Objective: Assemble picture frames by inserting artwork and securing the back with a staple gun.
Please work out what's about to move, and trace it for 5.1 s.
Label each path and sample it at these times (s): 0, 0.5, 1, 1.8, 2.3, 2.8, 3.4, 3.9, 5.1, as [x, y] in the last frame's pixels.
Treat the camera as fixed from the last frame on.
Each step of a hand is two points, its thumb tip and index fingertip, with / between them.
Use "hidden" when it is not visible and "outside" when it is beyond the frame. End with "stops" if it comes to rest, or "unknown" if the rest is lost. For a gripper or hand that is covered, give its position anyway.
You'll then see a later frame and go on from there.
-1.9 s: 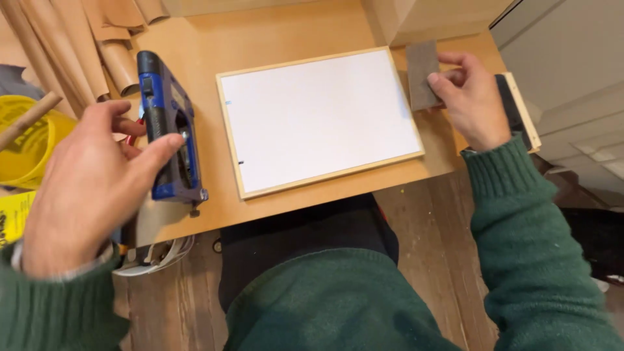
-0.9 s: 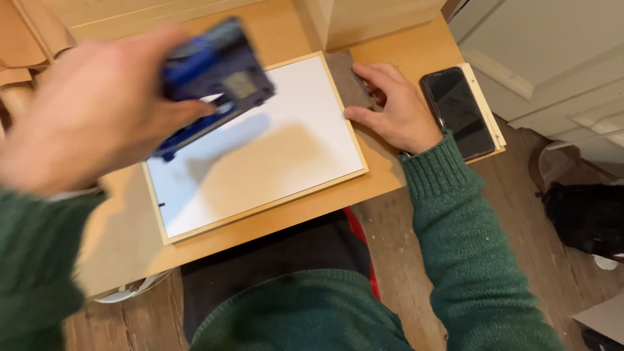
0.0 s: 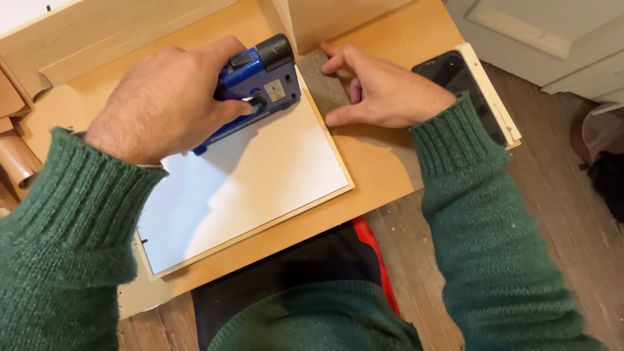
blue staple gun: [252, 93] [254, 93] [255, 94] [255, 93] [255, 94] [266, 141] [281, 151] [284, 150] outside
wooden block with gray felt face: [324, 86] [322, 88] [320, 88] [317, 89] [318, 93] [331, 129] [337, 132] [336, 133] [334, 158]
left hand: [242, 106]/[237, 63] [247, 104]/[238, 65] [250, 104]/[242, 62] [245, 113]/[215, 118] [241, 106]/[210, 103] [256, 158]/[217, 157] [274, 177]/[229, 174] [272, 176]/[232, 170] outside/[10, 324]
right hand: [331, 122]/[329, 67] [320, 71]/[326, 46] [319, 70]/[326, 48] [319, 65]/[324, 50] [319, 65]/[323, 49] [332, 104]/[332, 84] [333, 109]/[335, 89] [333, 109]/[337, 89] [367, 180]/[328, 105]

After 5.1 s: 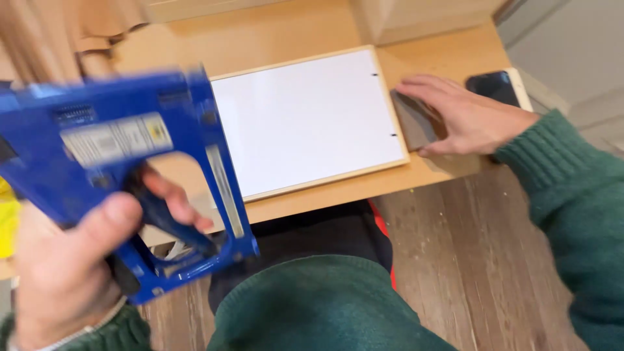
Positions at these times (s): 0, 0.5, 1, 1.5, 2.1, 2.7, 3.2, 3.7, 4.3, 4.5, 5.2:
blue staple gun: [132, 175] [135, 298] [139, 303] [311, 187] [375, 206] [374, 76] [372, 68] [279, 34] [259, 34] [282, 17] [312, 20]
wooden picture frame with white backing: [304, 125] [304, 125] [304, 125] [304, 125] [289, 137] [260, 123] [305, 102] stops
wooden block with gray felt face: [416, 119] [231, 41] [192, 69] [127, 77] [223, 68] [172, 174] [182, 154] [170, 87] [189, 78] [203, 78] [232, 74]
left hand: [130, 203]/[158, 181] [127, 341]/[155, 301] [142, 337]/[157, 298] [287, 285]/[271, 219] [243, 83]/[215, 59] [214, 199]/[170, 140] [198, 193]/[188, 137] [200, 101]/[159, 68] [225, 85]/[167, 65] [235, 82]/[184, 62] [259, 97]/[225, 50]
right hand: [422, 155]/[402, 82] [224, 64]/[262, 13] [192, 69]/[219, 34] [339, 252]/[328, 200] [419, 196]/[374, 201] [409, 57]/[369, 85] [406, 44]/[368, 76] [280, 57]/[313, 42] [246, 51]/[278, 27] [264, 28]/outside [299, 32]/[330, 9]

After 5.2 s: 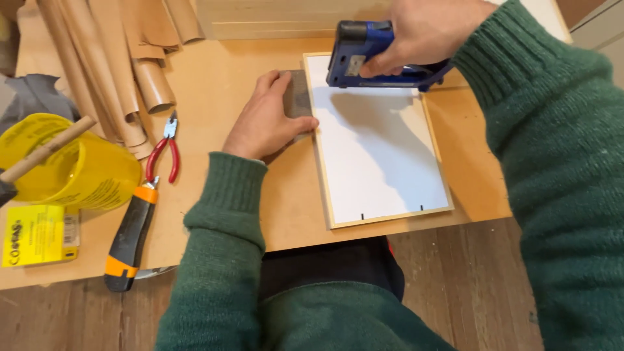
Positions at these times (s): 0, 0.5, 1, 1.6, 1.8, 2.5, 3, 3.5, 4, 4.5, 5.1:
blue staple gun: [380, 59] [373, 66] [367, 63] [367, 63] [368, 64] [384, 145] [382, 154] [379, 154] [383, 153] [354, 181] [205, 134]
wooden block with gray felt face: [297, 98] [298, 91] [297, 90] [302, 92] [302, 93] [311, 172] [312, 172] [310, 175] [312, 172] [272, 222] [289, 312]
left hand: [314, 120]/[285, 72] [305, 128]/[286, 66] [304, 126]/[286, 63] [307, 126]/[287, 66] [307, 125]/[287, 64] [317, 206]/[295, 141] [318, 207]/[297, 143] [317, 210]/[297, 147] [317, 207]/[297, 147] [278, 251]/[253, 189] outside/[274, 282]
right hand: [369, 69]/[397, 51] [363, 83]/[400, 64] [358, 76]/[389, 55] [352, 75]/[357, 53] [355, 77]/[365, 60] [383, 162]/[404, 139] [380, 172]/[404, 150] [381, 171]/[409, 154] [380, 170]/[399, 148] [339, 168]/[333, 175] [174, 106]/[190, 130]

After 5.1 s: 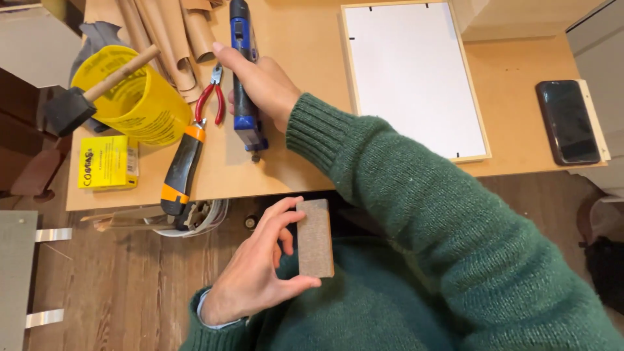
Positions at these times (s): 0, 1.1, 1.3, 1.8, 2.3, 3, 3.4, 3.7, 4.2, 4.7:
wooden picture frame with white backing: [412, 82] [412, 82] [406, 83] [406, 105] [474, 72] [364, 99] [364, 90] stops
wooden block with gray felt face: [315, 238] [517, 98] [521, 101] [521, 101] hidden hidden hidden [514, 94] [479, 87] [307, 212]
left hand: [314, 287]/[302, 215] [421, 91]/[399, 31] [426, 26]/[395, 2] outside/[388, 28] [341, 161]/[348, 159] [343, 188]/[363, 194] [343, 188]/[362, 189] [343, 188]/[359, 185] [344, 206]/[349, 194] [321, 241]/[326, 220]
right hand: [222, 49]/[231, 81] [512, 121]/[536, 92] [476, 164]/[468, 167] [431, 187]/[405, 208] outside/[564, 2] [347, 13]/[353, 15] [459, 48]/[463, 33] [484, 120]/[504, 102] [477, 122]/[489, 89] [315, 206]/[283, 161]

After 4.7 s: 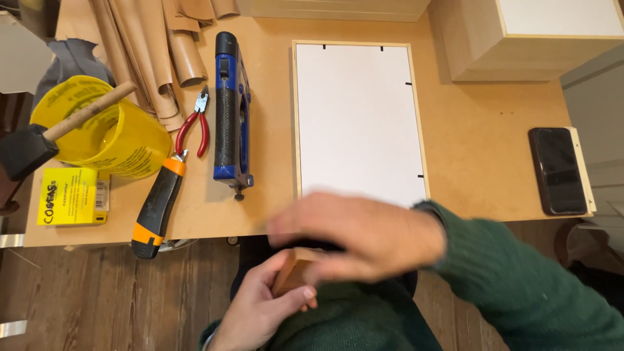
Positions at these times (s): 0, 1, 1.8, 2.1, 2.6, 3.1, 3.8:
blue staple gun: [232, 113] [194, 123] [220, 95] [343, 80] [535, 125] [529, 231] [529, 222]
wooden block with gray felt face: [297, 273] [134, 290] [121, 269] [211, 172] [273, 67] [286, 88] [287, 98]
left hand: [310, 289]/[316, 262] [150, 319]/[140, 257] [119, 271]/[105, 218] [219, 168]/[195, 138] [286, 84]/[261, 67] [286, 118]/[287, 69] [317, 236]/[295, 159]
right hand: [307, 275]/[274, 221] [173, 113]/[202, 109] [223, 101]/[228, 69] [330, 85]/[343, 7] [623, 146]/[604, 104] [593, 257]/[542, 197] [580, 241]/[555, 179]

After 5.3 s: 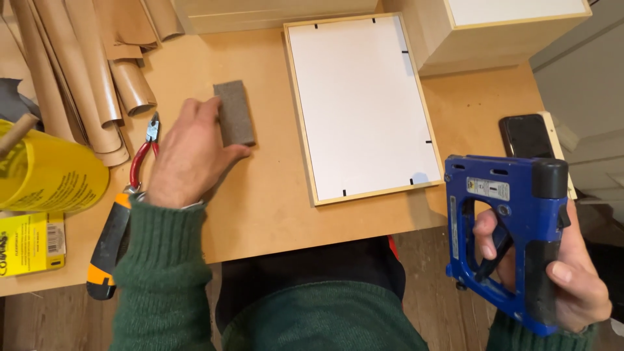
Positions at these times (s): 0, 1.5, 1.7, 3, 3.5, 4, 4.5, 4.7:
blue staple gun: [507, 239] [345, 38] [347, 39] [356, 39] [353, 41] [361, 54] [362, 117] [360, 121]
wooden block with gray felt face: [234, 115] [274, 72] [276, 75] [278, 72] [275, 64] [272, 85] [279, 134] [279, 137]
left hand: [249, 151]/[212, 99] [274, 113]/[255, 50] [277, 115]/[254, 49] [277, 117]/[258, 52] [276, 108]/[255, 42] [274, 122]/[252, 60] [280, 174]/[257, 106] [282, 176]/[258, 107]
right hand: [554, 261]/[529, 179] [332, 50]/[328, 15] [336, 49]/[331, 12] [339, 51]/[349, 43] [344, 52]/[357, 47] [355, 63]/[372, 62] [345, 126]/[355, 95] [342, 130]/[355, 100]

